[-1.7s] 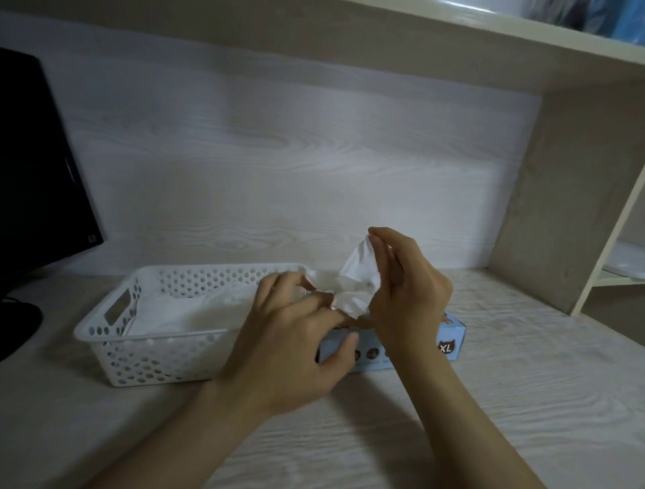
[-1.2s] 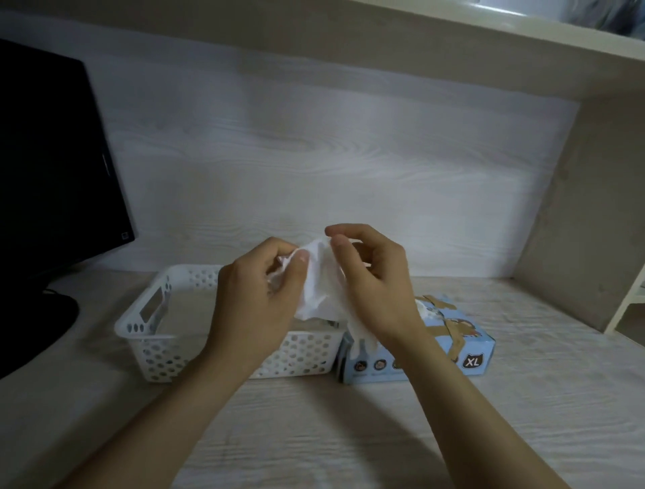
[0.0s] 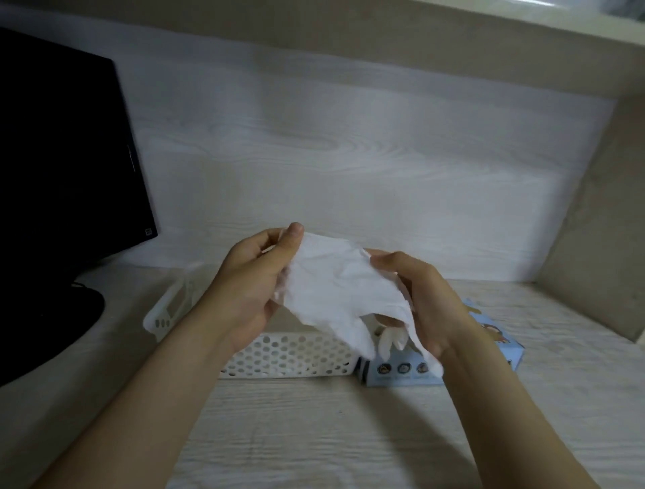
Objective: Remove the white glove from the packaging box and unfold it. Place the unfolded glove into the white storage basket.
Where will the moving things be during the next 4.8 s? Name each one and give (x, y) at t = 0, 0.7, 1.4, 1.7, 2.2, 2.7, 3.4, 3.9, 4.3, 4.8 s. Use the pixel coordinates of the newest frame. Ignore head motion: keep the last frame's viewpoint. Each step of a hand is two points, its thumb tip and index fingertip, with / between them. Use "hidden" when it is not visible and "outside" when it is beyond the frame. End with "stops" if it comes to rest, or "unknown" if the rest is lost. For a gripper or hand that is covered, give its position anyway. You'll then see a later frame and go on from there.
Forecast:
white disposable glove: (341, 290) (288, 301) (264, 308) (271, 308) (268, 324) stops
white disposable glove: hidden (426, 309) (426, 309) (426, 309) (414, 313) (402, 317) (421, 297) (411, 299) (397, 325) (361, 307)
left hand: (301, 223)/(303, 248) (249, 250)/(230, 249) (210, 291)/(228, 285) (256, 285)/(269, 290) (369, 318)/(367, 321) (404, 348)/(388, 332) (394, 354)/(395, 355) (401, 343)/(391, 345) (368, 296)/(366, 295) (338, 259)/(321, 268)
right hand: (370, 271)/(342, 263) (331, 260)/(328, 263) (283, 281)/(292, 264) (271, 322)/(284, 291) (378, 283)/(370, 277) (403, 301)/(403, 308) (449, 244)/(446, 255) (440, 240)/(442, 255) (394, 255)/(381, 268) (360, 308)/(359, 307)

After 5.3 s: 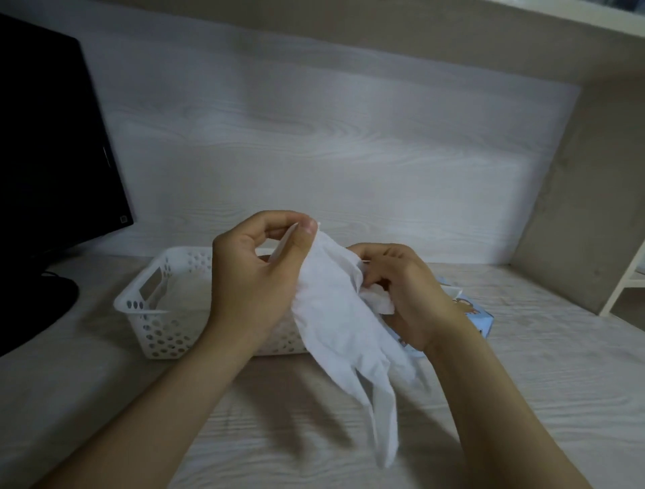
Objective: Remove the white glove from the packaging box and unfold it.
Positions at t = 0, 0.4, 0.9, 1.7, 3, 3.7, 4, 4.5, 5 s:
white disposable glove: (341, 318) (328, 293) (315, 283) (243, 284) (251, 288) stops
white disposable glove: hidden hidden hidden (427, 286) (427, 286) (371, 291) (374, 283) (377, 273) (382, 258)
left hand: (305, 222)/(308, 224) (270, 224)/(268, 229) (279, 238)/(287, 236) (200, 283)/(212, 266) (298, 251)/(293, 264) (376, 311)/(360, 310) (383, 317)/(362, 309) (380, 318)/(361, 319) (382, 316)/(374, 309)
right hand: (366, 283)/(347, 285) (357, 261)/(342, 263) (359, 233)/(363, 244) (260, 254)/(274, 241) (352, 258)/(323, 251) (379, 281)/(372, 282) (382, 261)/(373, 263) (403, 234)/(395, 236) (429, 217)/(422, 224)

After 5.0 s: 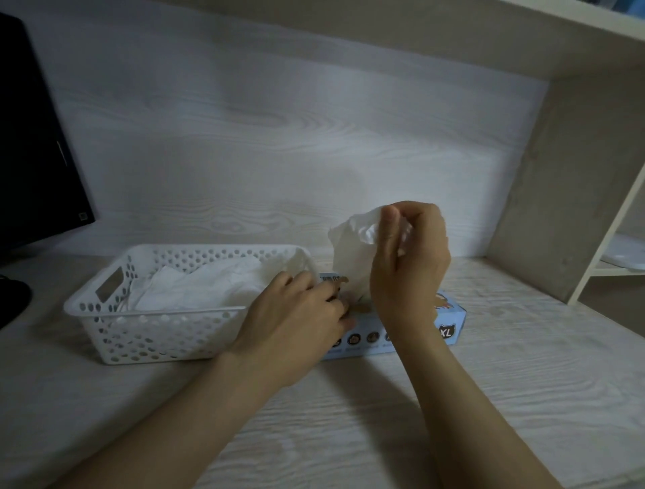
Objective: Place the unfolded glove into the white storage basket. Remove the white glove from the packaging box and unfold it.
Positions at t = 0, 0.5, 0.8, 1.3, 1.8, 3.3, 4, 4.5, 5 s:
white disposable glove: (355, 252) (327, 285) (310, 293) (286, 288) (325, 274) (288, 315) (259, 274) (203, 280) (208, 286)
left hand: (353, 311)/(346, 304) (310, 264)/(314, 237) (270, 233)/(282, 238) (243, 224)/(259, 227) (292, 243)/(291, 239) (269, 223)/(268, 230) (189, 237)/(189, 218) (141, 277)/(152, 275) (180, 284)/(189, 275)
right hand: (398, 208)/(391, 216) (331, 220)/(325, 259) (311, 270)/(300, 249) (311, 268)/(301, 255) (357, 245)/(336, 257) (300, 272)/(304, 292) (288, 231)/(289, 224) (231, 260)/(236, 237) (216, 312)/(217, 257)

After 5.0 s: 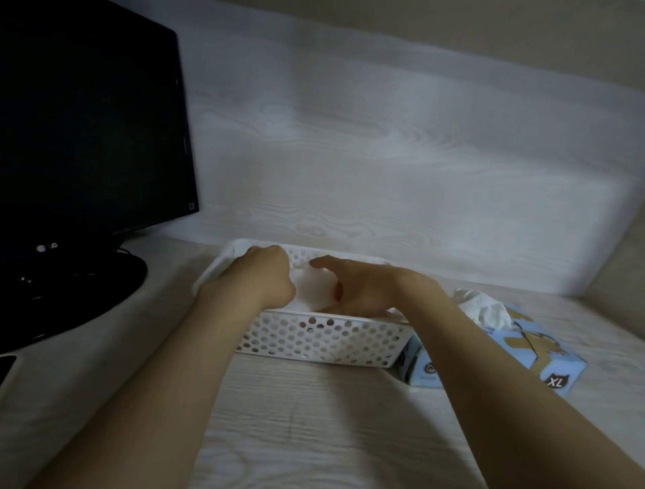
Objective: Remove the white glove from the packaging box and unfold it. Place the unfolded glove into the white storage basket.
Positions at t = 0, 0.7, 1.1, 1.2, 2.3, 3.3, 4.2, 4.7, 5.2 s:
white disposable glove: (312, 289) (328, 294) stops
white disposable glove: (482, 309) (482, 309) (482, 309) (477, 316) (495, 301) (541, 302) (487, 304) (434, 302) (431, 317)
left hand: (278, 282)/(283, 274) (371, 256)/(370, 261) (445, 316)/(423, 325) (436, 318)/(420, 325) (431, 350)/(453, 332) (438, 357)/(499, 309) (464, 319)/(446, 261) (396, 254)/(401, 255) (420, 269)/(426, 248)
right hand: (311, 316)/(310, 260) (398, 264)/(375, 258) (472, 306)/(455, 285) (477, 310)/(462, 295) (524, 259)/(513, 262) (630, 265)/(604, 268) (502, 257)/(486, 276) (478, 293)/(459, 271) (434, 301)/(441, 276)

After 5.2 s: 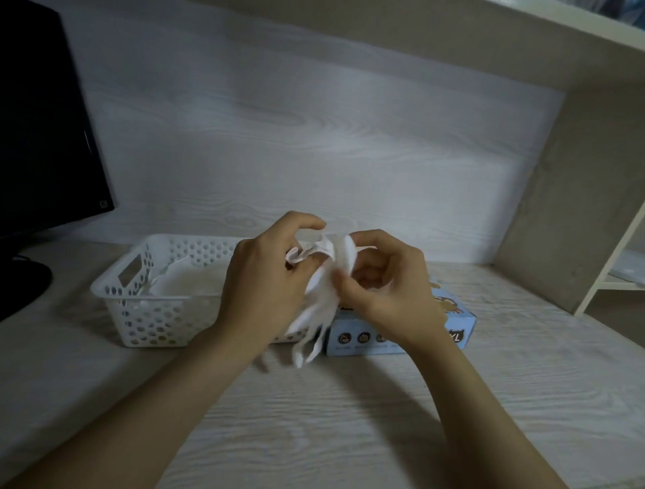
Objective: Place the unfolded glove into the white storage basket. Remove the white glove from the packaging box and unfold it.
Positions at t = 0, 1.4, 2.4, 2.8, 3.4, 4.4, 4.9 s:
white disposable glove: (322, 287) (283, 257) (238, 274) (235, 277) (224, 269) stops
white disposable glove: (409, 287) (409, 287) (409, 287) (409, 287) (409, 287) (366, 270) (372, 257)
left hand: (319, 246)/(323, 226) (227, 209)/(231, 210) (187, 265)/(215, 266) (226, 300)/(212, 282) (278, 240)/(277, 246) (365, 320)/(345, 311) (361, 310)/(349, 309)
right hand: (335, 274)/(340, 251) (340, 224)/(328, 217) (265, 250)/(257, 242) (252, 296)/(250, 259) (303, 243)/(295, 222) (386, 246)/(379, 250) (424, 226)/(419, 231)

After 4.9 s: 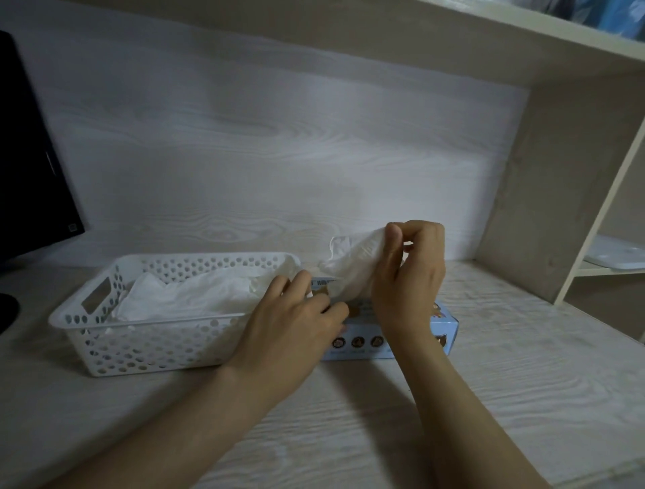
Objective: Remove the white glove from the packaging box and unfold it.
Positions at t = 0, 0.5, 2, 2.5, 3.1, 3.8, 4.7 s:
white disposable glove: (353, 262) (346, 274) (323, 222) (319, 245) (307, 259) (226, 286) (216, 300)
left hand: (342, 319)/(330, 319) (324, 277)/(320, 232) (274, 165)/(281, 178) (341, 208)/(335, 212) (257, 210)/(258, 225) (162, 253)/(156, 256) (163, 293)/(170, 289)
right hand: (398, 230)/(393, 236) (374, 239)/(361, 254) (362, 274)/(376, 259) (329, 238)/(351, 214) (310, 235)/(312, 243) (234, 255)/(251, 251) (221, 320)/(218, 277)

